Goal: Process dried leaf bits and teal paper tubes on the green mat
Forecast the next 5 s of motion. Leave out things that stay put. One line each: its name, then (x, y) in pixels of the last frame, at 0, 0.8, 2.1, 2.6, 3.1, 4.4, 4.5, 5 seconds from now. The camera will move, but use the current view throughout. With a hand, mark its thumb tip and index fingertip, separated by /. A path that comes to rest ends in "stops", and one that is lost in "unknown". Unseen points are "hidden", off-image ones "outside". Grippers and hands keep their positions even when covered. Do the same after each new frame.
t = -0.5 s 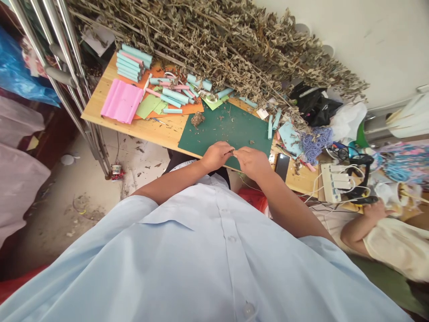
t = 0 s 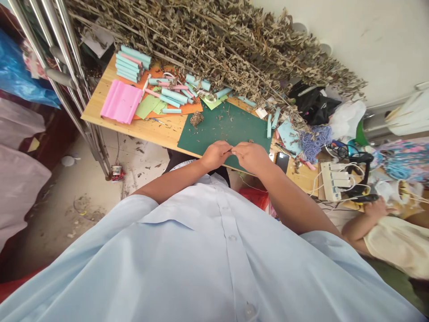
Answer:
right hand: (237, 152)/(232, 155) (234, 151)/(232, 152) (236, 153)/(232, 148) stops

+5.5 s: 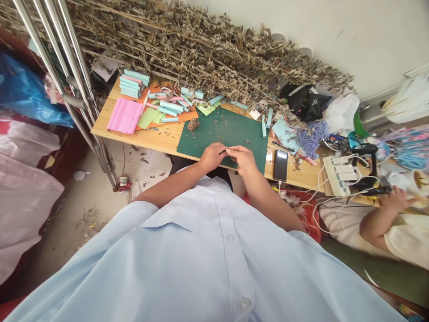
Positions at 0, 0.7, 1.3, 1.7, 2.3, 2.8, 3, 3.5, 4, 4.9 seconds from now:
right hand: (226, 149)/(228, 150) (232, 152)/(230, 150) (227, 152)/(228, 152) (227, 152)/(228, 150) (231, 156)/(226, 154) stops

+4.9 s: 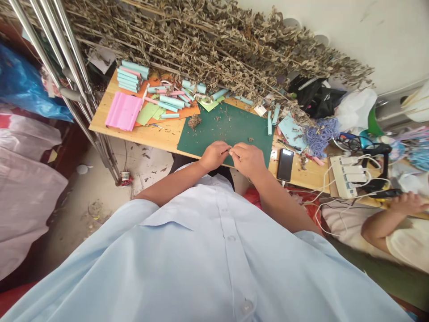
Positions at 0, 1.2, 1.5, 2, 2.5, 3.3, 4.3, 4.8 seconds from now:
teal paper tube: (230, 148) (230, 150) (231, 149) (230, 149) (229, 148) (227, 150) (235, 156) (242, 158)
left hand: (230, 151)/(233, 153) (229, 151)/(233, 148) (230, 151)/(234, 150) (230, 151)/(234, 149) (230, 151)/(234, 151) (230, 150)/(231, 148) (243, 151)/(237, 152) (248, 155)/(240, 155)
right hand: (232, 152)/(229, 155) (233, 154)/(227, 151) (233, 153)/(228, 153) (235, 154)/(229, 151) (233, 152)/(229, 154) (242, 143)/(242, 147) (230, 166)/(243, 141) (238, 167)/(251, 143)

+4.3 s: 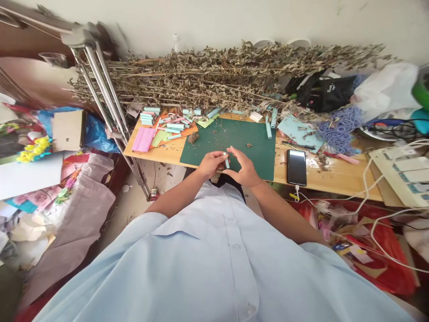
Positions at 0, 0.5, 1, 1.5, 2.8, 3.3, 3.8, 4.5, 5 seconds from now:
teal paper tube: (227, 162) (232, 163) (232, 164) (233, 164) (236, 166) (235, 166) (235, 163) (224, 155) (218, 156)
left hand: (230, 155)/(230, 158) (236, 159)/(234, 161) (237, 159)/(236, 163) (238, 157)/(238, 161) (240, 160)/(240, 165) (238, 157)/(240, 162) (239, 159)/(240, 166) (227, 153)/(228, 157) (220, 153)/(221, 158)
right hand: (223, 171)/(230, 147) (229, 172)/(235, 147) (230, 176)/(238, 148) (229, 175)/(239, 147) (229, 178)/(242, 150) (230, 177)/(242, 150) (230, 174)/(243, 148) (233, 165)/(234, 157) (221, 166)/(223, 158)

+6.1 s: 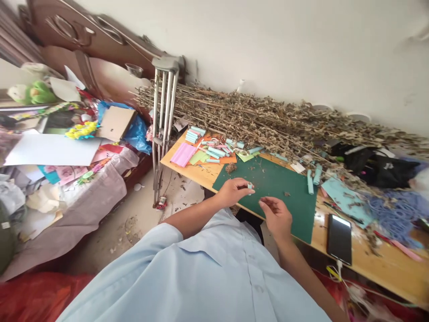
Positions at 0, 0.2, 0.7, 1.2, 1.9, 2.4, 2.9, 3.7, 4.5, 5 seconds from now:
teal paper tube: (250, 188) (222, 164) (187, 133) (192, 132) (194, 129) stops
left hand: (254, 190)/(253, 191) (226, 166)/(225, 168) (184, 137)/(187, 137) (188, 135)/(192, 133) (208, 157)/(209, 157) (249, 192)/(250, 193) stops
right hand: (263, 201)/(266, 198) (266, 203)/(267, 201) (263, 204)/(263, 202) (263, 204)/(263, 202) (266, 204)/(265, 204) (266, 201)/(263, 202) (276, 191)/(273, 188) (301, 160)/(307, 159) stops

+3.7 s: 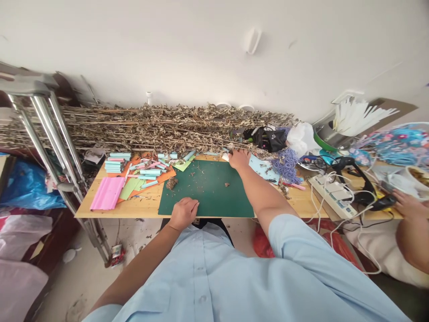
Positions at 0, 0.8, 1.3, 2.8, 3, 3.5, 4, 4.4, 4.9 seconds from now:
teal paper tube: hidden hidden hidden (208, 204) (208, 205) (210, 204) (210, 214) (212, 211) (213, 217)
left hand: (197, 203)/(198, 204) (197, 203)/(199, 203) (197, 204)/(199, 204) (203, 205)/(204, 202) (201, 206)/(204, 203) (206, 206)/(208, 205) (208, 216)/(212, 210) (211, 217)/(209, 208) (215, 223)/(219, 217)
right hand: (229, 153)/(233, 150) (230, 152)/(232, 152) (231, 152)/(232, 150) (210, 206)/(208, 204) (209, 206)/(208, 205) (212, 207)/(212, 199) (207, 218)/(206, 212) (215, 216)/(216, 209) (211, 222)/(209, 215)

